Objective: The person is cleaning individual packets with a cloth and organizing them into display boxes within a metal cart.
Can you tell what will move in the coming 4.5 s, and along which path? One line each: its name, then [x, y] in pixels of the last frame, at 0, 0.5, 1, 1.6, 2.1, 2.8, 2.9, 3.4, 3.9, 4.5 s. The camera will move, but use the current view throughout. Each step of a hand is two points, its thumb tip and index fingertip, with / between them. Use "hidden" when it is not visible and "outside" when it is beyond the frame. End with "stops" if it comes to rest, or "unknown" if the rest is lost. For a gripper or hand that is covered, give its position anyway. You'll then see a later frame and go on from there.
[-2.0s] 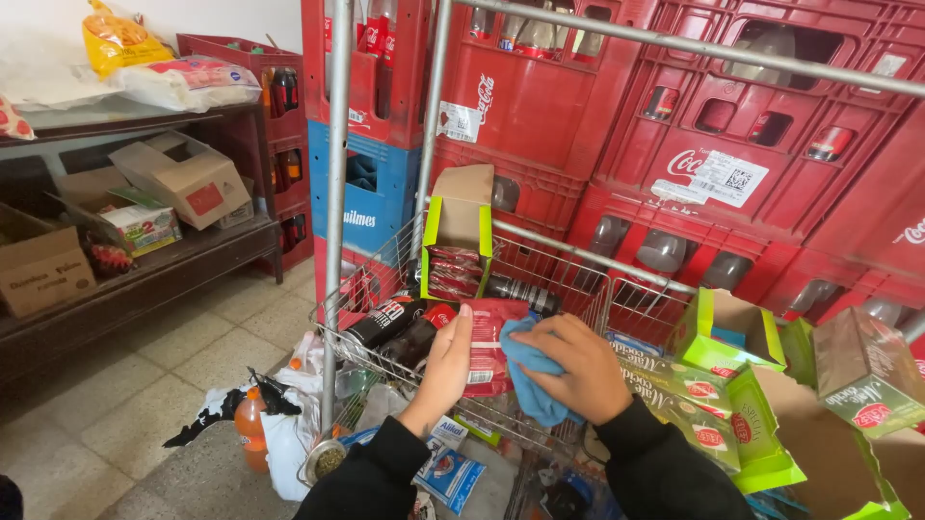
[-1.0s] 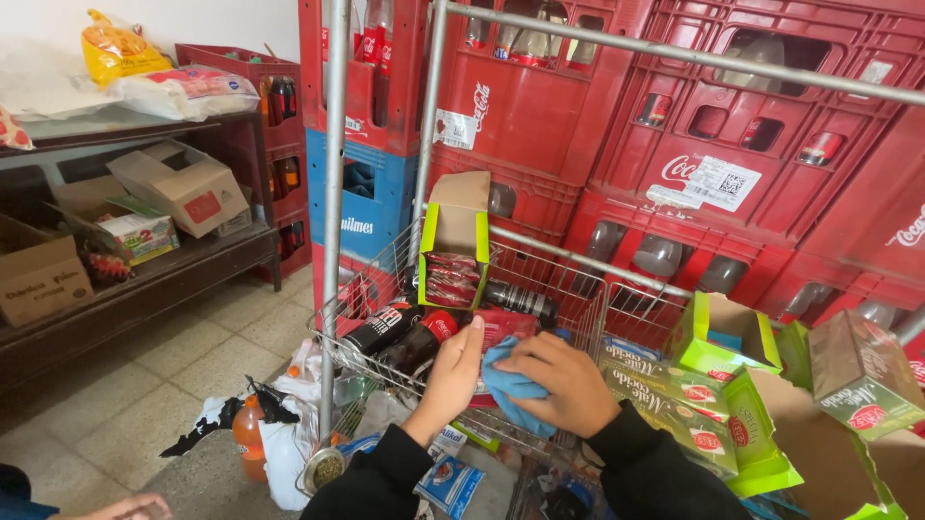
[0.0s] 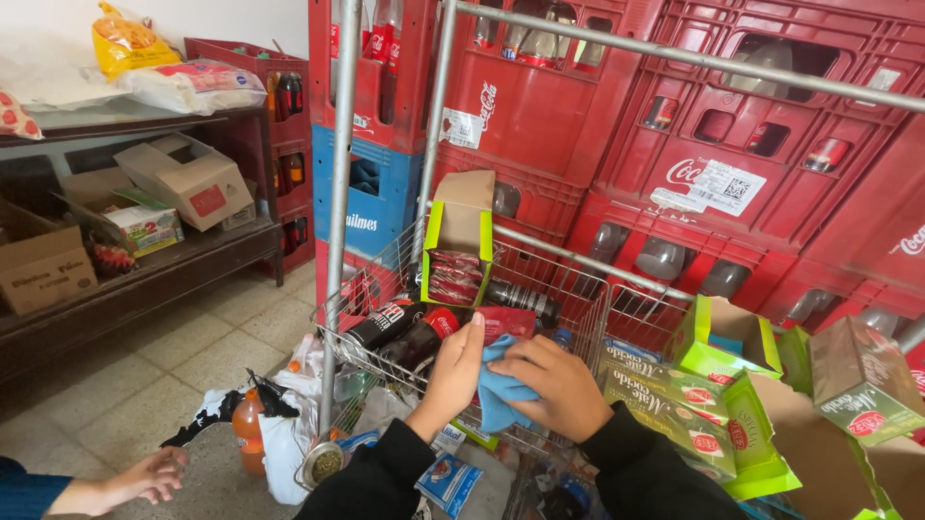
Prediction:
red seasoning packet: [503, 326] [484, 337] [510, 328] [488, 339] [512, 330] [486, 326] [478, 315] [497, 316] [523, 310] [530, 298]
blue cleaning cloth: [503, 387] [528, 371] [505, 383] [524, 374] [507, 386] [534, 375] [535, 382] stops
left hand: [481, 316]/[496, 352] [453, 313]/[492, 330] [484, 321]/[477, 365] [464, 314]/[490, 347] [491, 327]/[480, 368] [457, 307]/[479, 330] [454, 306]/[474, 310] [480, 312]/[483, 298] [514, 332]/[509, 313] [508, 313]/[523, 330]
right hand: [496, 390]/[491, 368] [530, 358]/[532, 337] [500, 393]/[495, 365] [524, 356]/[529, 331] [501, 387]/[499, 361] [533, 347]/[537, 321] [513, 358]/[527, 329] [510, 368]/[525, 335] [506, 361]/[532, 347] [549, 324]/[545, 338]

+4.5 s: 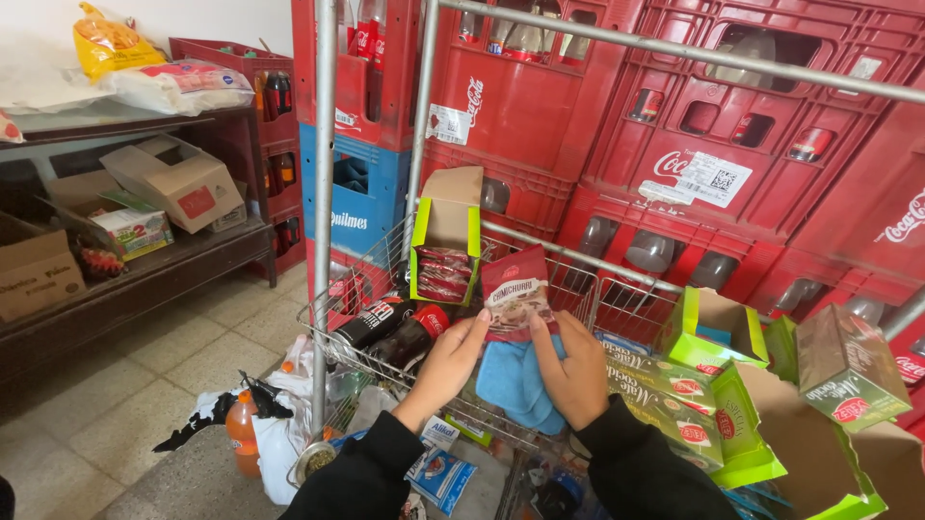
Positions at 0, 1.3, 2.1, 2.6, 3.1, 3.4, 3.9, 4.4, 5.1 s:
red seasoning packet: [516, 293] [489, 294] [447, 238] [451, 239] [450, 250] hidden hidden hidden hidden
blue cleaning cloth: [517, 381] [557, 353] [563, 353] [560, 354] [559, 359] [556, 362] stops
left hand: [493, 308]/[510, 325] [470, 315]/[466, 302] [444, 242]/[430, 235] [456, 245]/[440, 237] [457, 269]/[434, 232] [463, 270]/[458, 258] [485, 266]/[473, 273] [474, 286]/[466, 288] [464, 295]/[449, 292]
right hand: [534, 319]/[531, 333] [575, 295]/[574, 307] [574, 297]/[578, 308] [564, 301]/[572, 313] [563, 303]/[569, 315] [560, 307]/[566, 317] [556, 311]/[563, 320] [552, 314]/[561, 323] [551, 317]/[560, 326]

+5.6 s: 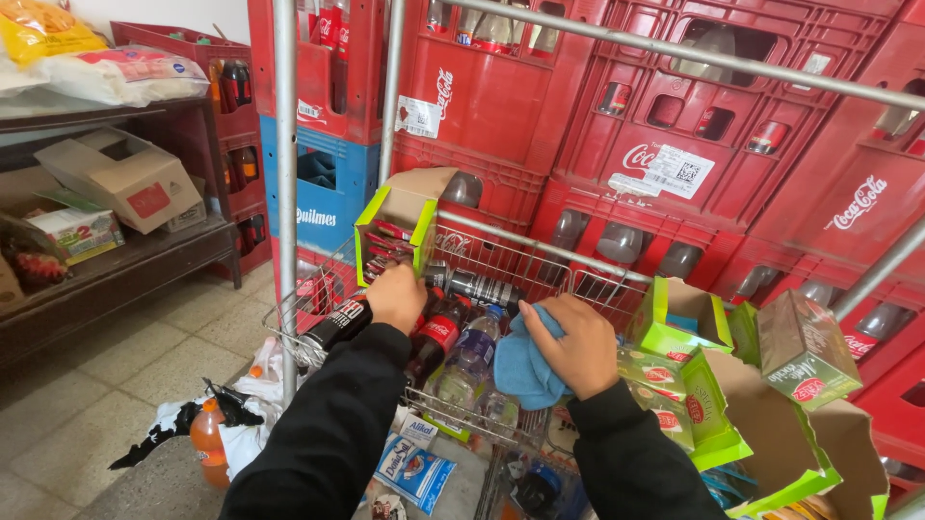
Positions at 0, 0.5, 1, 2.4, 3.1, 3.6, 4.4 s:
blue cleaning cloth: [526, 361] [527, 361] [527, 361] [532, 343] [464, 320] [479, 325] [473, 314]
left hand: [423, 281]/[408, 278] [421, 273]/[404, 278] [432, 238]/[404, 233] [458, 299]/[451, 298] [443, 283]/[440, 282] [491, 306]/[487, 296] [476, 287]/[465, 289]
right hand: [524, 310]/[533, 318] [525, 312]/[534, 321] [524, 311]/[534, 318] [537, 305]/[548, 294] [474, 312]/[462, 290] [490, 286]/[491, 276] [491, 292]/[506, 293]

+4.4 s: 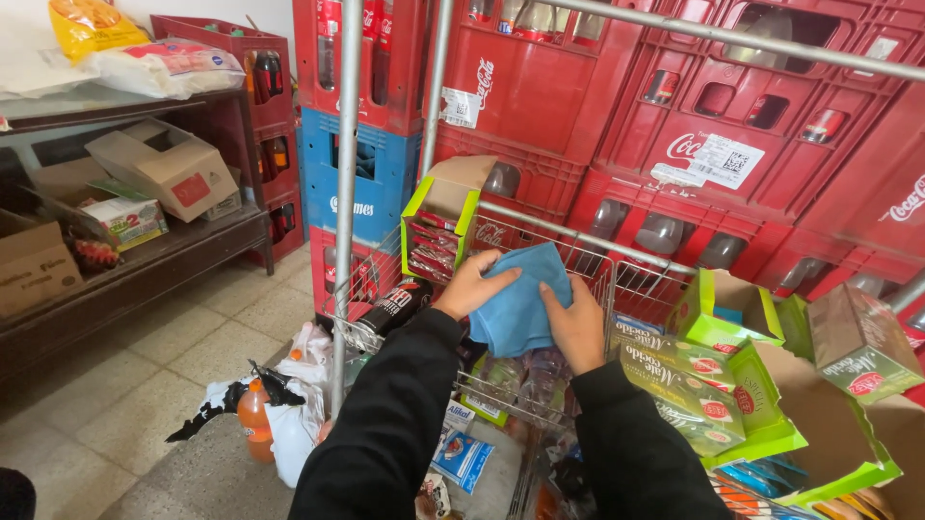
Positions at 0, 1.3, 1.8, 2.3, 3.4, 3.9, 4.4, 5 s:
blue cleaning cloth: [520, 300] [506, 321] [500, 338] stops
left hand: [524, 274]/[513, 276] [500, 256]/[500, 252] [511, 278]/[510, 274] [518, 301]/[515, 309] [524, 294]/[519, 308] [530, 292]/[522, 308] [532, 296]/[526, 310] [528, 294]/[520, 305]
right hand: [541, 280]/[553, 281] [519, 302]/[526, 300] [496, 326]/[524, 308] [547, 298]/[549, 281] [681, 386]/[698, 376] [675, 396]/[689, 381] [759, 377]/[765, 379] [720, 346]/[729, 322]

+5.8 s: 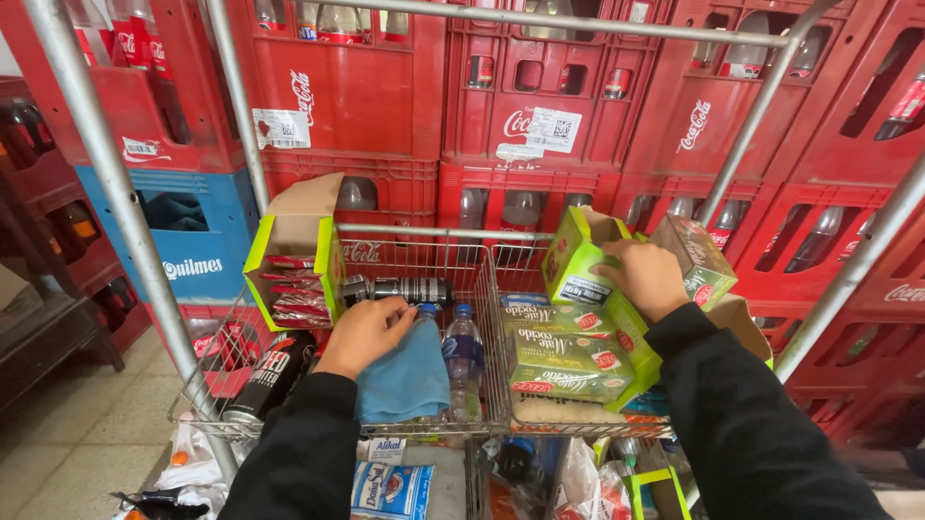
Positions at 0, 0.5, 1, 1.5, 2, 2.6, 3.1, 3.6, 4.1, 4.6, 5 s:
green display box of blue packets: [587, 259] [520, 225] [423, 256] [404, 264] [389, 266] [388, 271] [387, 277] [386, 272] [385, 273] [389, 271] [399, 270]
blue seasoning packet: hidden hidden hidden hidden hidden hidden hidden hidden [383, 240] [453, 220] [474, 236]
left hand: [410, 312]/[404, 329] [407, 312]/[402, 324] [398, 312]/[390, 321] [394, 318]/[364, 307] [376, 313]/[347, 293] [385, 298]/[374, 276] [388, 300]/[372, 287] [387, 299]/[370, 286] [385, 299]/[368, 285] [386, 301]/[361, 255] [394, 296]/[337, 239]
right hand: [598, 268]/[604, 250] [537, 239]/[543, 222] [432, 264]/[436, 251] [404, 285]/[404, 276] [395, 295]/[386, 273] [426, 262]/[410, 260] [398, 259]/[399, 256] [384, 277]/[400, 272] [384, 246]/[407, 247] [455, 206]/[456, 216] [458, 252]/[471, 241]

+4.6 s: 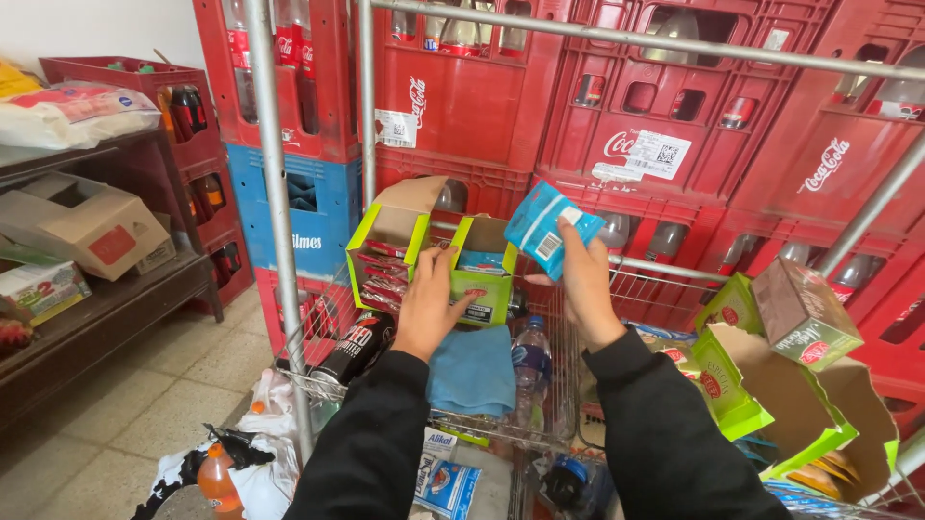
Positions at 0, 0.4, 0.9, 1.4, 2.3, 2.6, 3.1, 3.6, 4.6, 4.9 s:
blue cleaning cloth: [471, 370] [471, 370] [479, 371] [451, 362] [399, 344] stops
blue seasoning packet: [552, 230] [570, 249] [568, 256] [554, 265] [553, 265] [537, 274] [492, 336] [466, 353] [445, 363] [442, 362]
left hand: [472, 298]/[456, 251] [482, 294]/[440, 233] [471, 362]/[453, 335] [429, 340]/[424, 318] [365, 314]/[353, 291] [379, 340]/[350, 309] [455, 294]/[468, 344] [452, 339]/[439, 338] [423, 355]/[421, 342] [422, 386]/[416, 363]
right hand: [558, 217]/[554, 227] [552, 262]/[565, 254] [558, 269]/[572, 251] [542, 274]/[561, 257] [543, 278]/[561, 257] [530, 292]/[545, 267] [494, 351]/[487, 333] [478, 389]/[476, 373] [474, 406]/[461, 372] [471, 410]/[450, 377]

